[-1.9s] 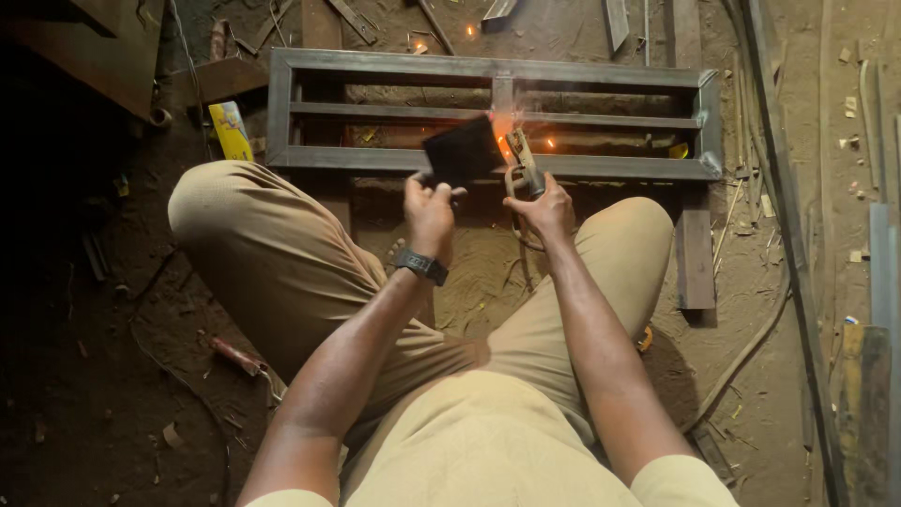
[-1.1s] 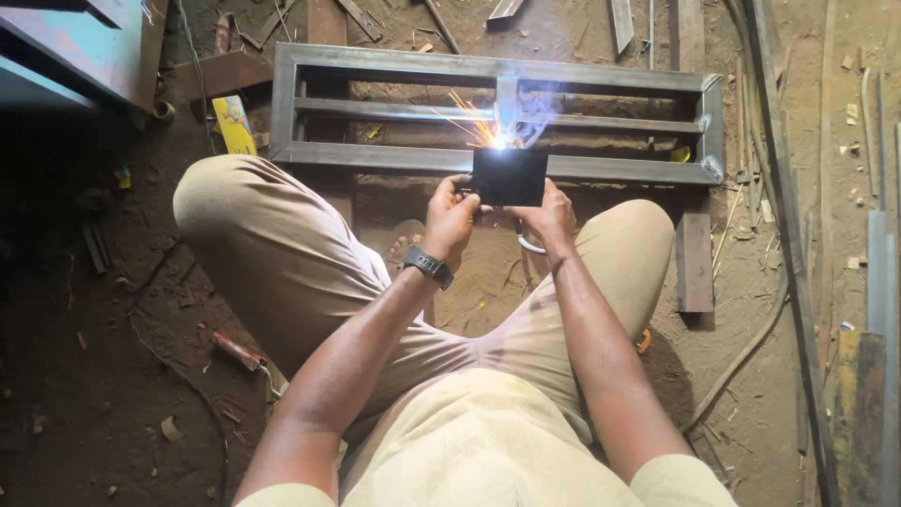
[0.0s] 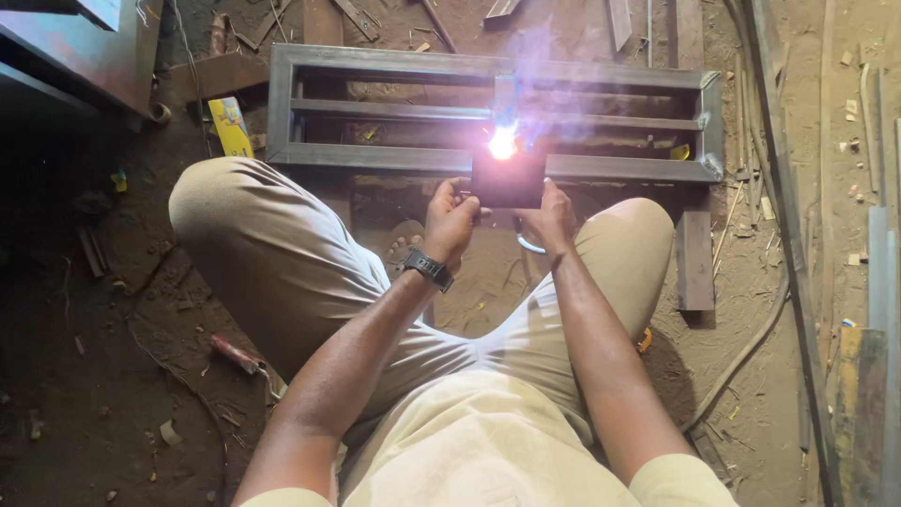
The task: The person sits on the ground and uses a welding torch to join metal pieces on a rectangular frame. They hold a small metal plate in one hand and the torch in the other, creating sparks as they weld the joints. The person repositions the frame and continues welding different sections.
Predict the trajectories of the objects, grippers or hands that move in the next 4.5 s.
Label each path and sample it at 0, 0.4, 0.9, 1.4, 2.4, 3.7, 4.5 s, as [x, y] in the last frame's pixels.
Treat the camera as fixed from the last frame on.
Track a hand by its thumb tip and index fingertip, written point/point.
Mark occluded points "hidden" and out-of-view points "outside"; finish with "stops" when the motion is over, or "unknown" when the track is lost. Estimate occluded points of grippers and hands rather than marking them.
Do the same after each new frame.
dark welding glass plate: [508, 179] [484, 164] [454, 145] [514, 174] [514, 180] [489, 159] [519, 179]
left hand: [476, 200]/[475, 182] [471, 200]/[465, 180] [444, 185]/[434, 172] [481, 202]/[481, 183] [483, 202]/[481, 185] [462, 190]/[458, 173] [484, 202]/[483, 181]
right hand: [506, 205]/[532, 186] [508, 202]/[546, 177] [509, 205]/[551, 179] [509, 201]/[529, 183] [507, 198]/[534, 179] [508, 205]/[539, 191] [515, 194]/[534, 184]

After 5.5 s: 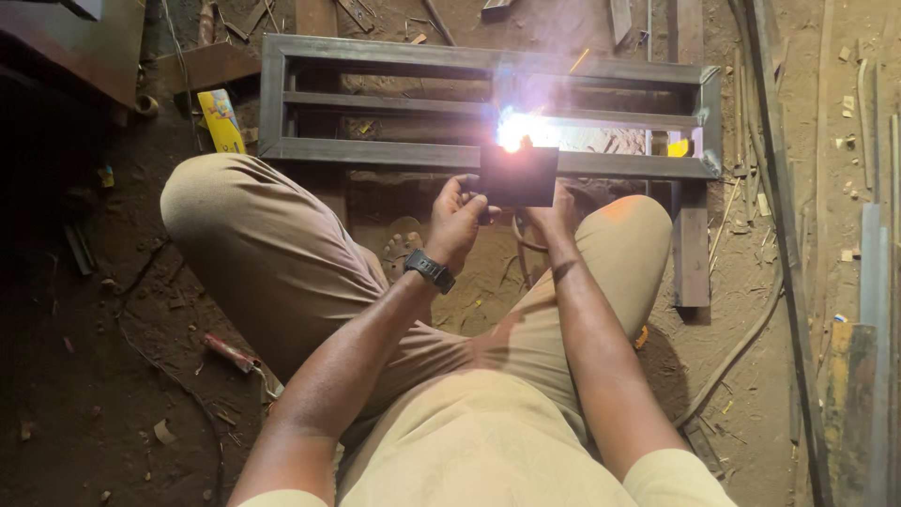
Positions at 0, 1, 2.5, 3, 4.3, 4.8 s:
dark welding glass plate: [518, 176] [443, 136] [485, 192] [476, 115] hidden hidden
welding torch (electrode holder): hidden [615, 166] [644, 257] [756, 180] [281, 73] [358, 50]
left hand: [484, 198]/[484, 180] [435, 180]/[422, 164] [452, 213]/[443, 197] [412, 121]/[414, 106] [246, 307]/[246, 303] [311, 353]/[312, 345]
right hand: [518, 187]/[536, 185] [626, 158]/[610, 161] [626, 269]/[647, 283] [715, 196]/[730, 182] [327, 111]/[311, 58] [393, 83]/[394, 37]

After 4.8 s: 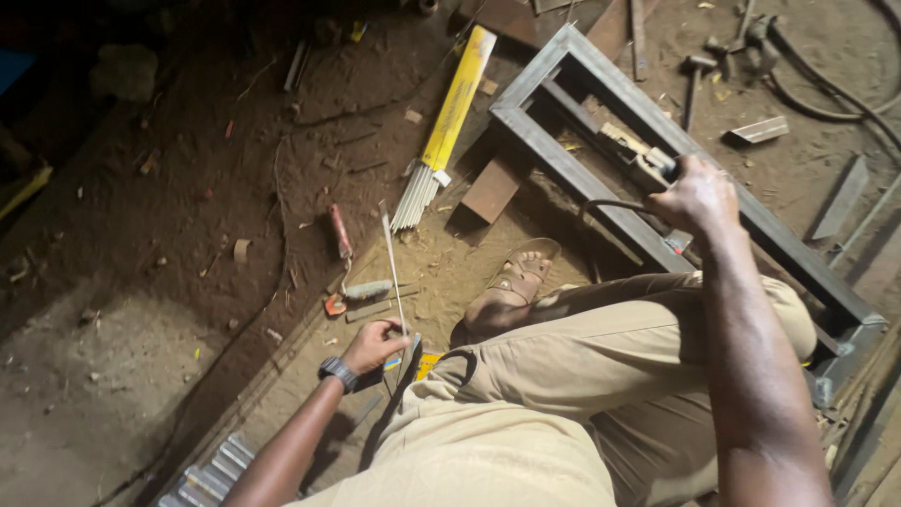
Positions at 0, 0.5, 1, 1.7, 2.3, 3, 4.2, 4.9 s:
dark welding glass plate: hidden hidden [430, 163] [430, 163] [418, 225] [420, 87] [624, 78] [502, 36]
welding torch (electrode holder): [645, 158] [629, 161] [623, 165] [623, 171] [809, 127] [726, 149] [675, 134] [671, 130]
long welding rod: [394, 277] [546, 133] [490, 146] [488, 142] [726, 21] hidden [635, 65] [623, 58]
left hand: [406, 336]/[409, 329] [527, 149]/[517, 144] [519, 145]/[499, 148] [517, 144]/[499, 138] [381, 198]/[398, 198] [420, 110]/[424, 113] [574, 112]/[582, 90] [497, 86]/[485, 77]
right hand: [654, 199]/[679, 169] [628, 205]/[650, 170] [624, 206]/[641, 180] [618, 216]/[636, 177] [777, 158]/[788, 156] [685, 188]/[734, 169] [638, 181]/[700, 135] [634, 181]/[699, 134]

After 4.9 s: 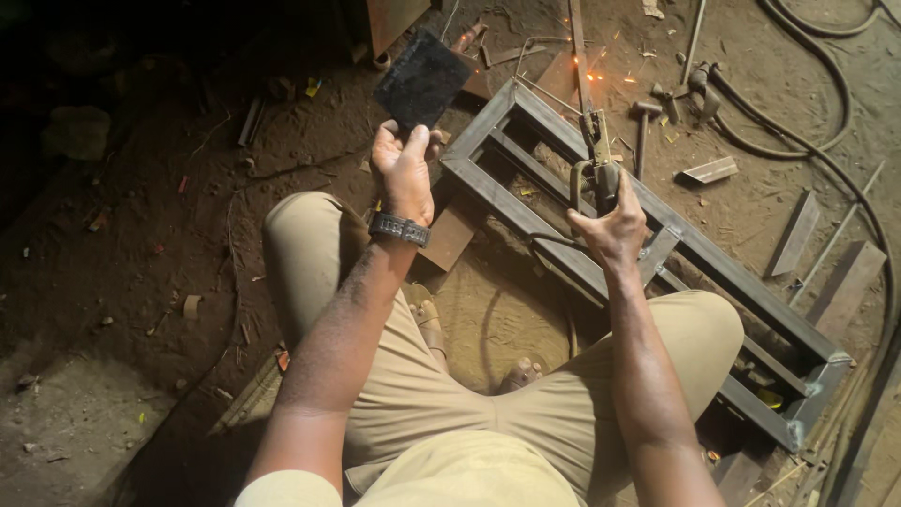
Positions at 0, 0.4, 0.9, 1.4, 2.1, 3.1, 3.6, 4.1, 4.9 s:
dark welding glass plate: [422, 80] [488, 92] [542, 129] [539, 130] [536, 132] [453, 82] [490, 97] [472, 92] [442, 84]
welding torch (electrode holder): [601, 163] [599, 163] [601, 166] [601, 174] [602, 167] [620, 158] [604, 166] [603, 174] [605, 166]
long welding rod: [552, 97] [557, 104] hidden hidden hidden [567, 86] [558, 103] stops
left hand: [425, 126]/[413, 117] [466, 137]/[465, 123] [500, 161]/[508, 136] [502, 162]/[507, 140] [498, 161]/[507, 140] [443, 126]/[440, 116] [468, 138]/[463, 122] [500, 164]/[502, 136] [437, 127]/[429, 118]
right hand: [572, 211]/[627, 166] [571, 213]/[624, 167] [570, 213]/[624, 167] [569, 212]/[613, 172] [570, 214]/[625, 169] [585, 205]/[621, 174] [572, 211]/[614, 169] [572, 211]/[600, 175] [573, 212]/[618, 170]

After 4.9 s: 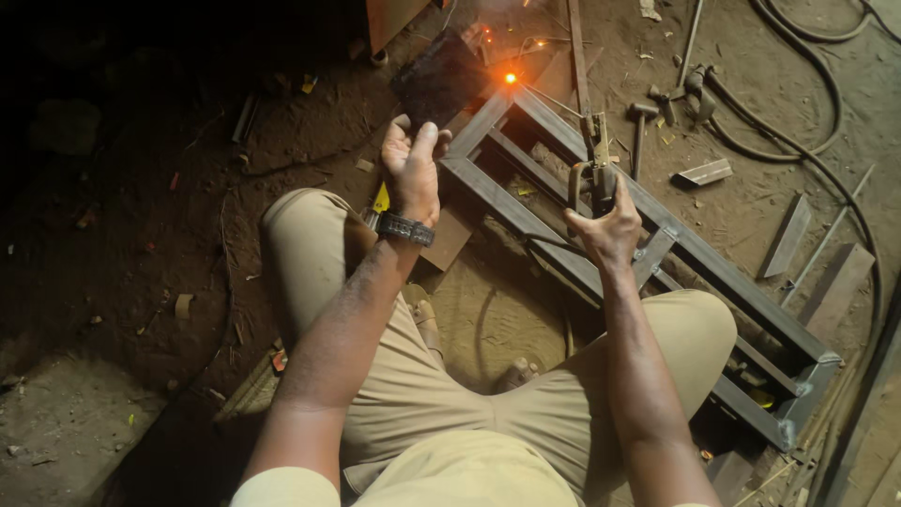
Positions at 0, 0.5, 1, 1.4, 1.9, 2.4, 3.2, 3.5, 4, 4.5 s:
dark welding glass plate: [438, 80] [524, 119] [505, 109] [470, 93] [527, 123] [478, 93] [526, 126] [494, 105] [499, 107] hidden
left hand: [432, 124]/[424, 115] [489, 154]/[486, 120] [476, 142]/[468, 123] [454, 134]/[449, 122] [497, 158]/[492, 117] [463, 133]/[454, 119] [494, 156]/[490, 119] [472, 140]/[466, 125] [472, 142]/[470, 129] [484, 149]/[477, 123]

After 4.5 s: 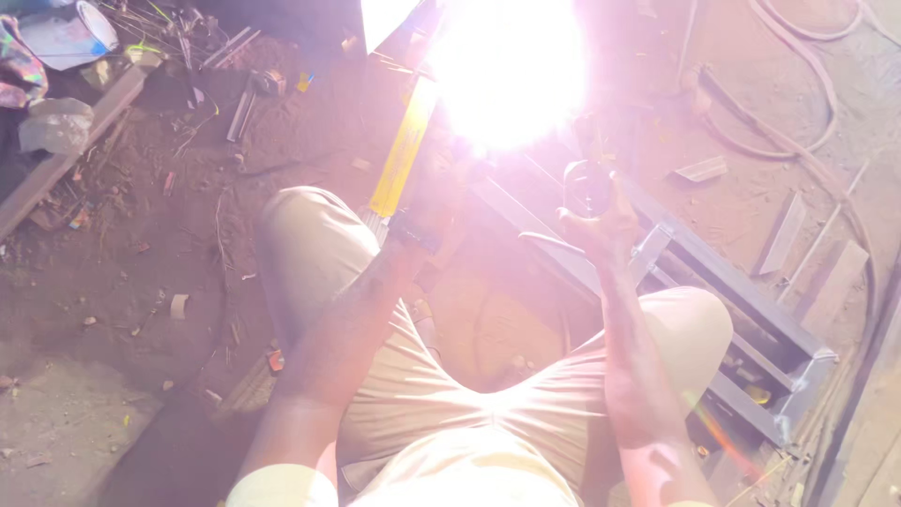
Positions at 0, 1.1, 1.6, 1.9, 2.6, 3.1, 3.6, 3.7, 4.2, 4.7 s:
dark welding glass plate: hidden [516, 127] [506, 121] [449, 94] [517, 123] [455, 94] [514, 123] [504, 118] [458, 96] [511, 123]
long welding rod: hidden hidden [560, 110] [542, 104] [541, 104] [541, 105] [542, 106] [542, 106] [543, 107] [563, 122]
left hand: [478, 148]/[471, 123] [484, 156]/[482, 132] [474, 146]/[469, 128] [438, 133]/[432, 124] [488, 158]/[486, 127] [441, 135]/[433, 124] [486, 157]/[483, 130] [487, 158]/[479, 120] [446, 136]/[437, 123] [478, 152]/[476, 133]

